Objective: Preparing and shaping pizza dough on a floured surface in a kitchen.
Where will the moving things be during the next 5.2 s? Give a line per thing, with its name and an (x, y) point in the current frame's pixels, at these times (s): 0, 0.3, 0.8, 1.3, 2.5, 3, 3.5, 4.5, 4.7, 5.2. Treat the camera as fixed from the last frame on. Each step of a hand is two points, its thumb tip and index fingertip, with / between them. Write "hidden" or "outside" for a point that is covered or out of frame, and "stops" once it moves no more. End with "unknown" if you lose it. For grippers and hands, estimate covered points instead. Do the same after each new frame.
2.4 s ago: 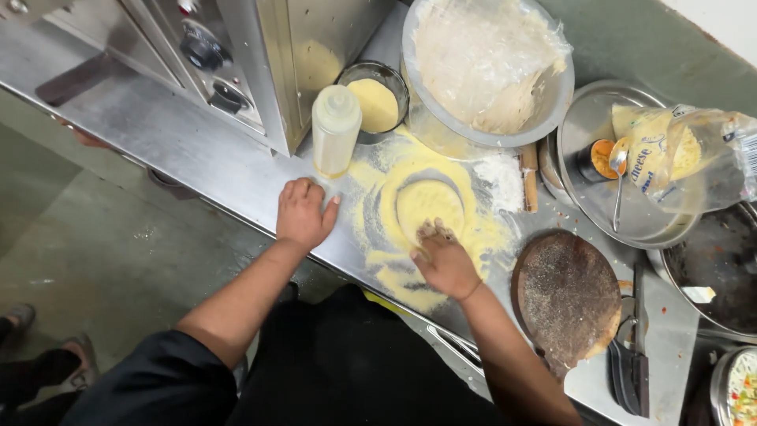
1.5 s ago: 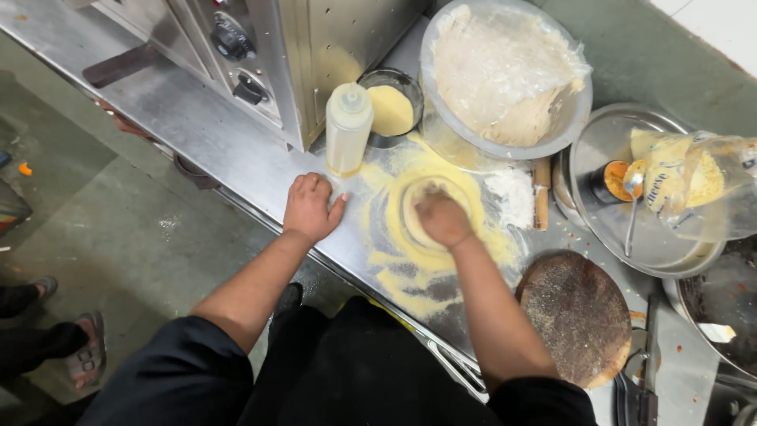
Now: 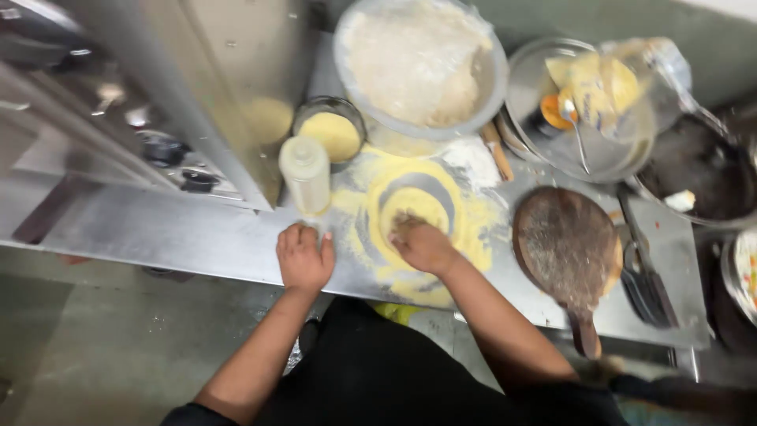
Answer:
right hand: (391, 236)/(396, 222) (384, 238)/(391, 221) (392, 216)/(398, 213) (419, 250)/(423, 231) (386, 231)/(388, 222) (400, 205)/(398, 198) (435, 242)/(435, 226) (387, 249)/(386, 234) (384, 238)/(385, 230) (400, 221)/(399, 208)

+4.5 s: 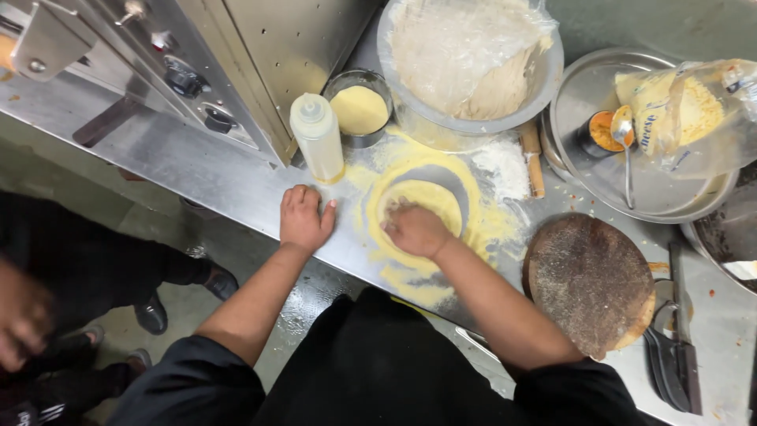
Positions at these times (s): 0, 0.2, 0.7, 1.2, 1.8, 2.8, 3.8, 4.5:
round flattened pizza dough: (421, 213) (419, 214) (414, 212) (417, 205) (416, 211) (418, 210) (416, 211) (509, 246)
left hand: (333, 205)/(319, 203) (332, 204)/(319, 204) (327, 203)/(314, 202) (331, 204)/(315, 196) (330, 206)/(316, 201) (332, 199)/(320, 196) (334, 202)/(320, 200) (445, 210)/(435, 174)
right hand: (386, 227)/(389, 213) (386, 216)/(391, 209) (407, 201)/(410, 190) (419, 224)/(425, 206) (391, 248)/(392, 228) (395, 198)/(401, 183) (416, 203)/(435, 186) (520, 231)/(528, 222)

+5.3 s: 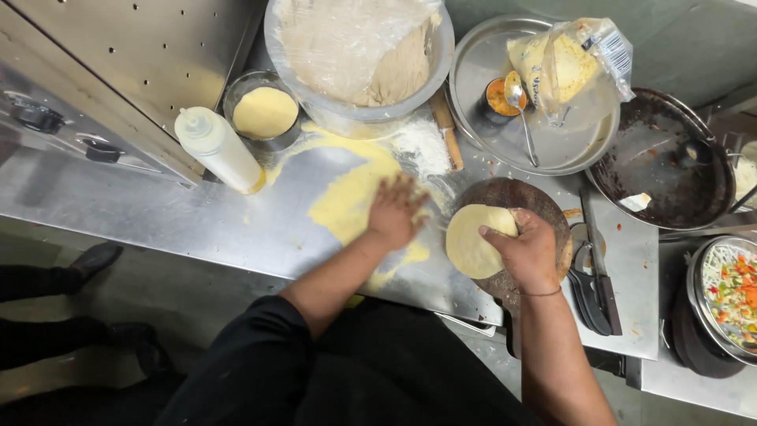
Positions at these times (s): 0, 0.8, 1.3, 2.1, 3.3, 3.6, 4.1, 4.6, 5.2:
round flattened pizza dough: (480, 240) (361, 199) (358, 201) (357, 202) (353, 206) (353, 206) (353, 206) (359, 207) (364, 201)
left hand: (427, 228)/(428, 195) (312, 225)/(295, 205) (314, 231)/(292, 210) (312, 230)/(291, 209) (308, 229)/(287, 212) (310, 230)/(289, 212) stops
right hand: (482, 229)/(491, 221) (355, 234)/(350, 215) (368, 220)/(377, 192) (339, 199)/(345, 195) (290, 140)/(286, 129) (341, 194)/(335, 188) (300, 134)/(298, 126) (331, 220)/(331, 190) (357, 194)/(360, 176)

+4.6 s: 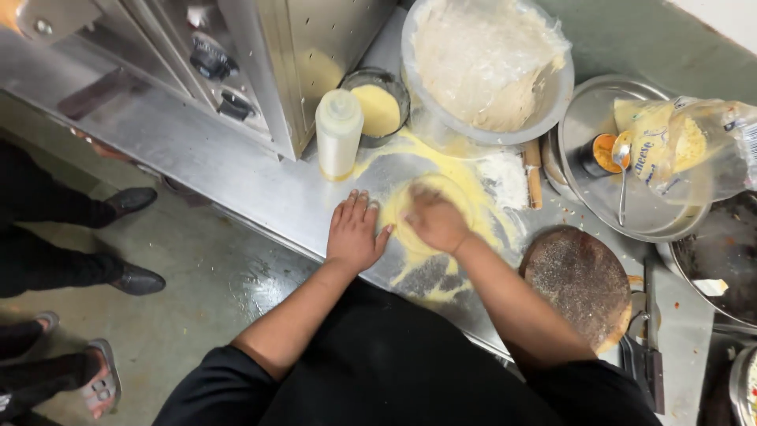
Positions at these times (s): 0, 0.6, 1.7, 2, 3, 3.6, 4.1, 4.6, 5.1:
round flattened pizza dough: (431, 213) (435, 207) (437, 221) (432, 217) (439, 233) (436, 225) (435, 218) (434, 228) (477, 222)
left hand: (388, 226)/(374, 201) (386, 225)/(371, 201) (384, 226)/(370, 201) (385, 226)/(370, 201) (381, 226)/(366, 202) (382, 224)/(367, 201) (381, 222)/(366, 199) (379, 222)/(364, 200) (405, 218)/(392, 195)
right hand: (404, 218)/(411, 189) (437, 200)/(441, 183) (406, 233)/(408, 213) (410, 215)/(414, 199) (441, 284)/(437, 260) (402, 244)/(404, 223) (412, 218)/(414, 198) (454, 232)/(453, 216) (477, 272)/(475, 247)

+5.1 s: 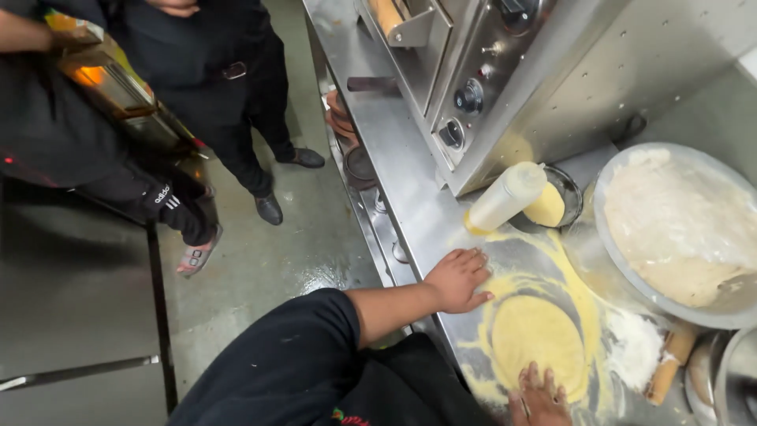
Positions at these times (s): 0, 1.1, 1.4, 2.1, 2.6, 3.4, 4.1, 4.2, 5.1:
round flattened pizza dough: (537, 346) (505, 310) (497, 307) (496, 316) (495, 316) (497, 307) (493, 307) (503, 311) (490, 299)
left hand: (486, 295)/(483, 270) (461, 282)/(460, 258) (461, 280)/(458, 255) (531, 321)/(513, 284) (514, 311)/(511, 279) (523, 313)/(518, 295) (517, 306)/(511, 278) (518, 298)/(507, 268) (520, 305)/(522, 280)
right hand: (517, 392)/(525, 367) (480, 293)/(487, 277) (492, 284)/(499, 270) (495, 315)/(508, 288) (483, 321)/(509, 300) (488, 311)/(512, 290) (485, 309)/(510, 292) (497, 309)/(523, 294) (489, 312)/(513, 295)

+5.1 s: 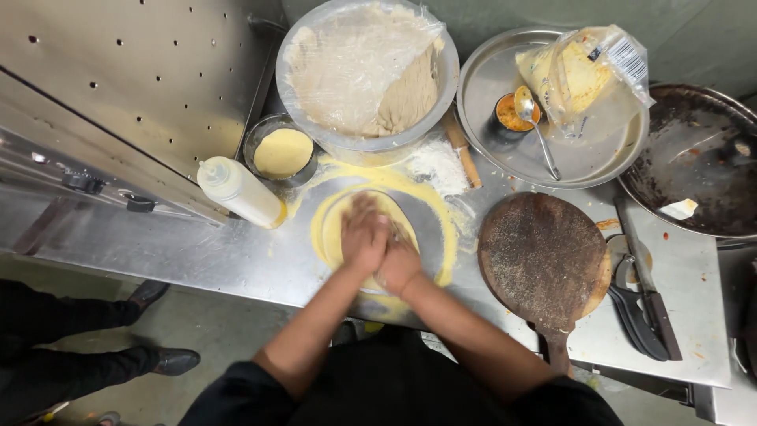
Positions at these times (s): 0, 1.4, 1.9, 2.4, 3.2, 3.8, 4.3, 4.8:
left hand: (389, 223)/(377, 199) (306, 261)/(289, 251) (312, 256)/(295, 250) (305, 248)/(292, 241) stops
right hand: (378, 250)/(382, 218) (364, 221)/(379, 193) (350, 215)/(364, 190) (323, 248)/(327, 221) (365, 297)/(363, 276) (371, 236)/(396, 213) (362, 222)/(377, 198) (336, 233)/(341, 208)

